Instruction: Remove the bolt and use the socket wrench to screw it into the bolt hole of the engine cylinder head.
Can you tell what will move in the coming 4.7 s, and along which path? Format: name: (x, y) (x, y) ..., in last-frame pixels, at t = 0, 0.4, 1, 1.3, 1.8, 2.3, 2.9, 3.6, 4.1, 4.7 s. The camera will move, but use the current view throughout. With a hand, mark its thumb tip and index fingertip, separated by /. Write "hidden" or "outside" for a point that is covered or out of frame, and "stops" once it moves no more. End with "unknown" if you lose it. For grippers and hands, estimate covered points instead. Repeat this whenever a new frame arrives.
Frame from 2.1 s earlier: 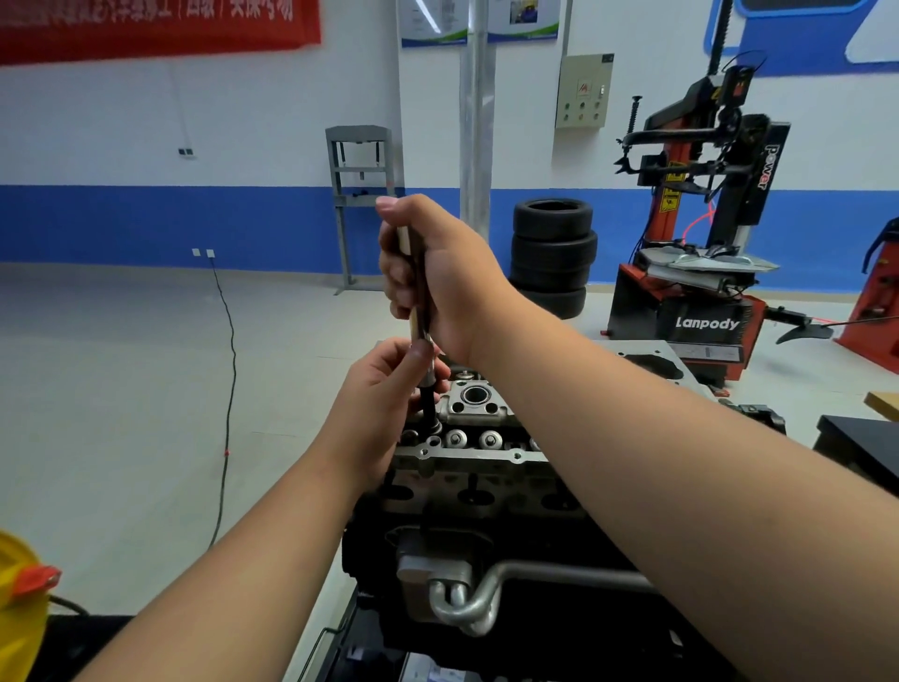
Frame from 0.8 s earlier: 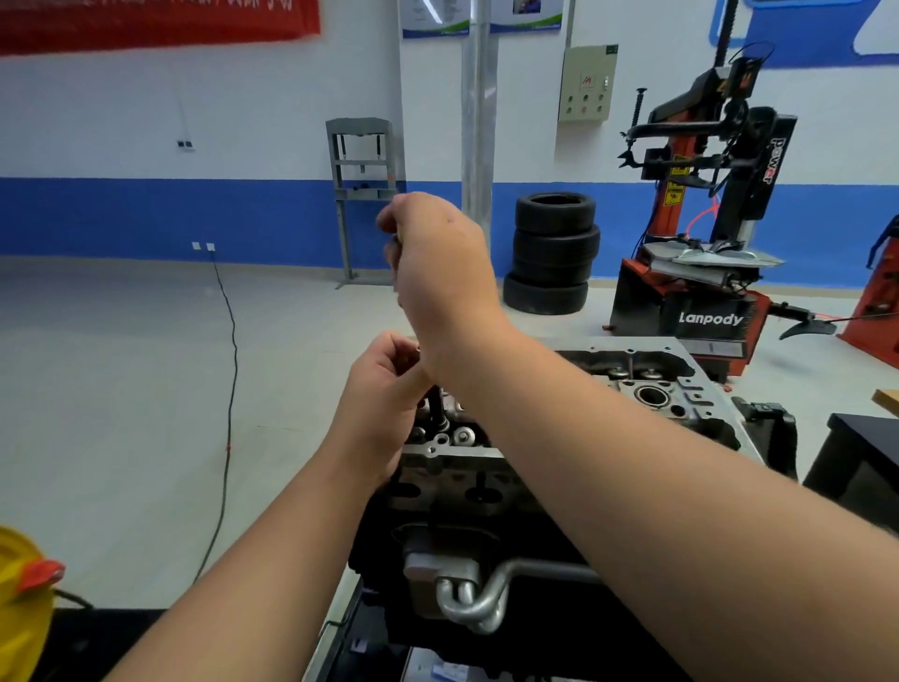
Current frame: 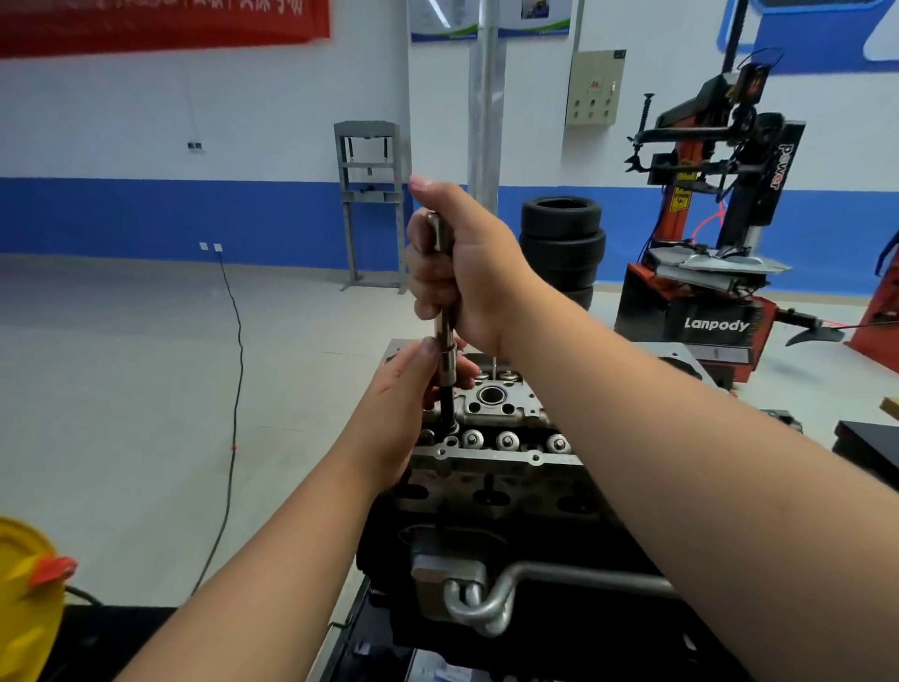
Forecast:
chrome socket wrench with extension bar: (444, 323) (436, 343) (447, 324) (442, 329) (450, 223) (447, 389) (438, 330) (436, 346) (441, 402) (445, 324)
left hand: (439, 334)/(471, 355) (465, 347)/(456, 352) (452, 341)/(456, 351) (454, 339)/(462, 360) (440, 338)/(465, 367) (450, 337)/(468, 364) (453, 339)/(453, 355) (472, 349)/(457, 353) (464, 345)/(449, 352) (439, 330)/(463, 356)
right hand: (409, 195)/(432, 248) (409, 225)/(406, 256) (418, 199)/(421, 249) (420, 215)/(416, 247) (412, 219)/(416, 249) (416, 211)/(417, 236) (426, 208)/(420, 250) (415, 226)/(415, 253) (409, 223)/(399, 257) (405, 202)/(427, 251)

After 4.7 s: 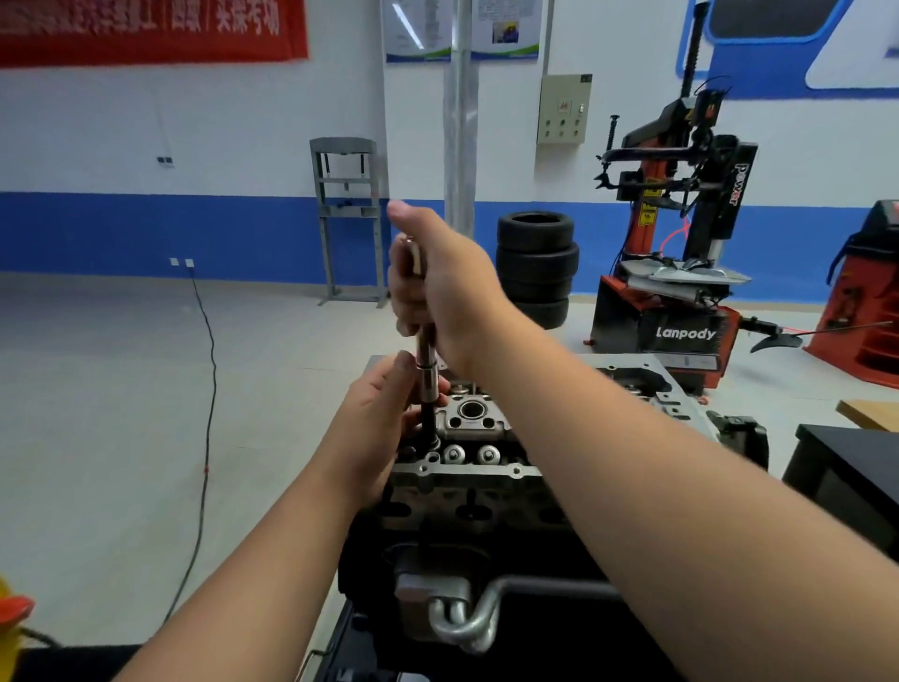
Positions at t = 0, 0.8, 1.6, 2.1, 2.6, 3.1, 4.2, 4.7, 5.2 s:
chrome socket wrench with extension bar: (426, 342) (427, 419) (422, 344) (422, 345) (423, 349) (422, 341) (301, 342) (308, 345) hidden
long dark cylinder head bolt: hidden hidden hidden hidden hidden hidden hidden (428, 385) outside
left hand: (419, 347)/(444, 372) (429, 356)/(440, 376) (420, 349)/(452, 374) (418, 348)/(449, 376) (417, 346)/(450, 373) (446, 357)/(440, 372) (318, 329)/(343, 365) (324, 333)/(348, 370) (426, 333)/(438, 365)
right hand: (384, 224)/(406, 272) (393, 241)/(398, 273) (383, 232)/(405, 267) (382, 231)/(406, 264) (380, 238)/(406, 279) (398, 203)/(401, 266) (432, 425)/(431, 418) (423, 337)/(425, 336) outside

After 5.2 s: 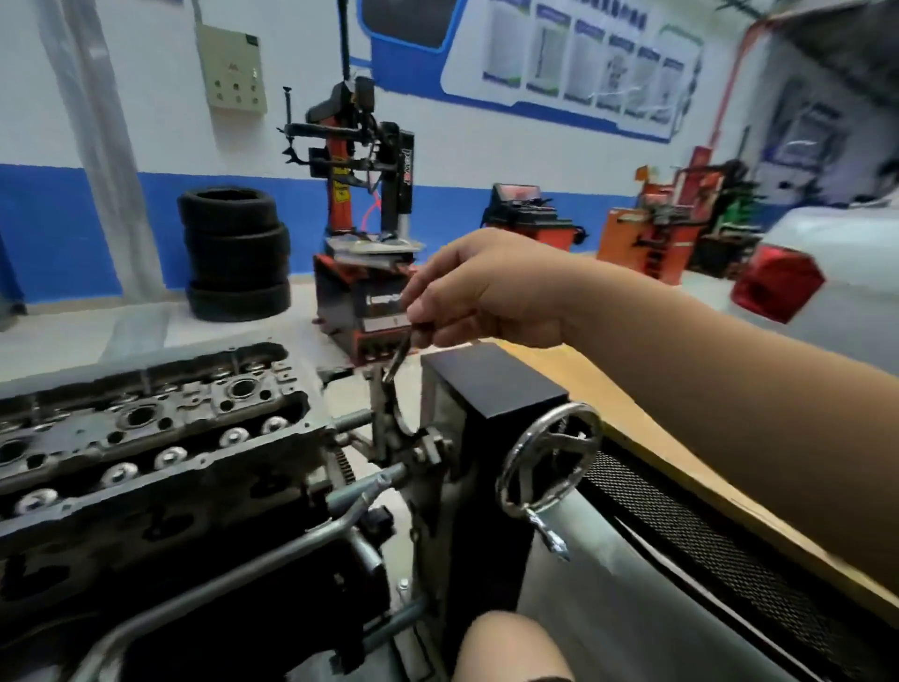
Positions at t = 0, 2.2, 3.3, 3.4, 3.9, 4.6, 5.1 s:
chrome socket wrench with extension bar: hidden hidden (247, 262) (248, 264) (250, 268) (178, 262) (163, 274)

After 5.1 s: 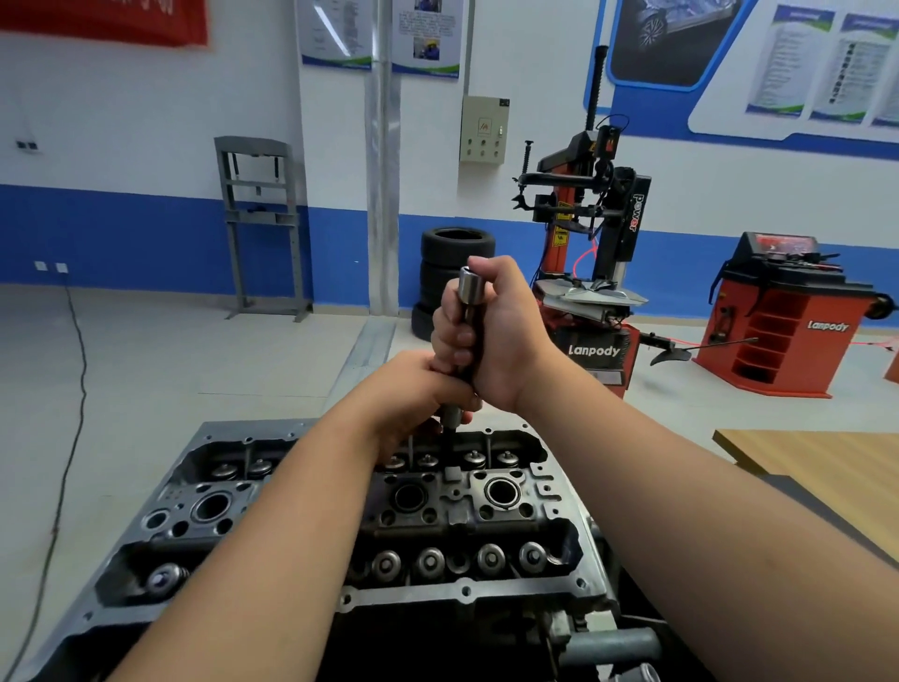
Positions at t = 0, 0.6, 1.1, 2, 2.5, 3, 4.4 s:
chrome socket wrench with extension bar: (462, 359) (457, 366) (458, 372) (446, 389) (457, 346) (467, 344) (467, 339)
left hand: (477, 412)/(474, 399) (468, 400)/(469, 410) (470, 392)/(476, 400) (479, 417)/(477, 434) (468, 411)/(486, 406) (473, 388)/(490, 385) (470, 378)/(485, 387)
right hand: (461, 267)/(456, 319) (444, 270)/(443, 323) (450, 270)/(440, 312) (418, 268)/(428, 300) (430, 330)/(447, 330) (434, 343)/(452, 345) (440, 341)/(447, 340)

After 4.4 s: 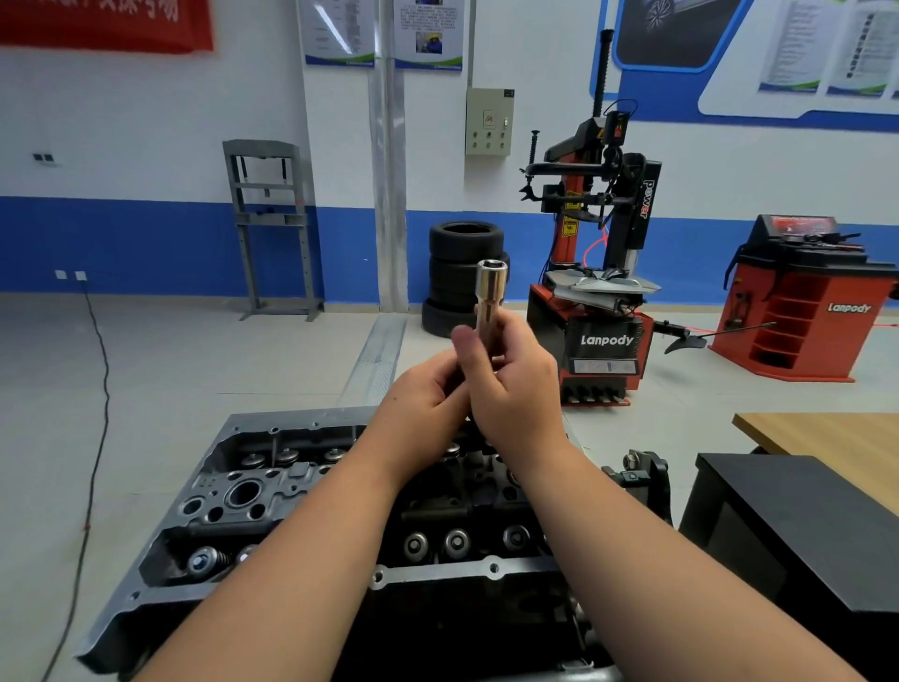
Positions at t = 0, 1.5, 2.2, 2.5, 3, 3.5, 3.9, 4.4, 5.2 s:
chrome socket wrench with extension bar: (486, 323) (472, 314) (472, 312) (468, 311) (474, 312) stops
left hand: (489, 362)/(504, 370) (484, 352)/(492, 355) (477, 341)/(507, 362) (480, 346)/(498, 358) (481, 347)/(502, 366) (482, 345)/(503, 371) (481, 347)/(499, 367) (479, 343)/(505, 368) (481, 348)/(496, 363)
right hand: (460, 325)/(466, 324) (460, 327)/(458, 337) (461, 325)/(452, 333) (461, 326)/(449, 336) (464, 325)/(449, 339) (469, 323)/(454, 330) stops

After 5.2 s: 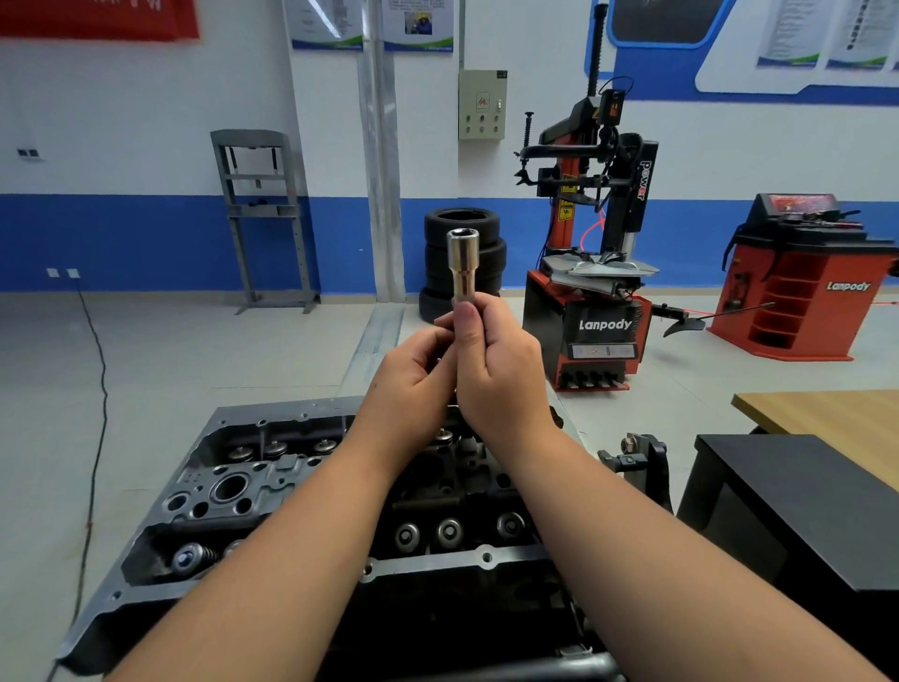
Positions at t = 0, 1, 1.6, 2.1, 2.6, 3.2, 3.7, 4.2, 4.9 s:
right hand: (463, 302)/(447, 309) (458, 305)/(442, 315) (438, 310)/(453, 305) (448, 311)/(448, 313) (455, 304)/(466, 303) (460, 304)/(453, 315) (465, 303)/(448, 311) (462, 301)/(442, 308) (449, 305)/(460, 308)

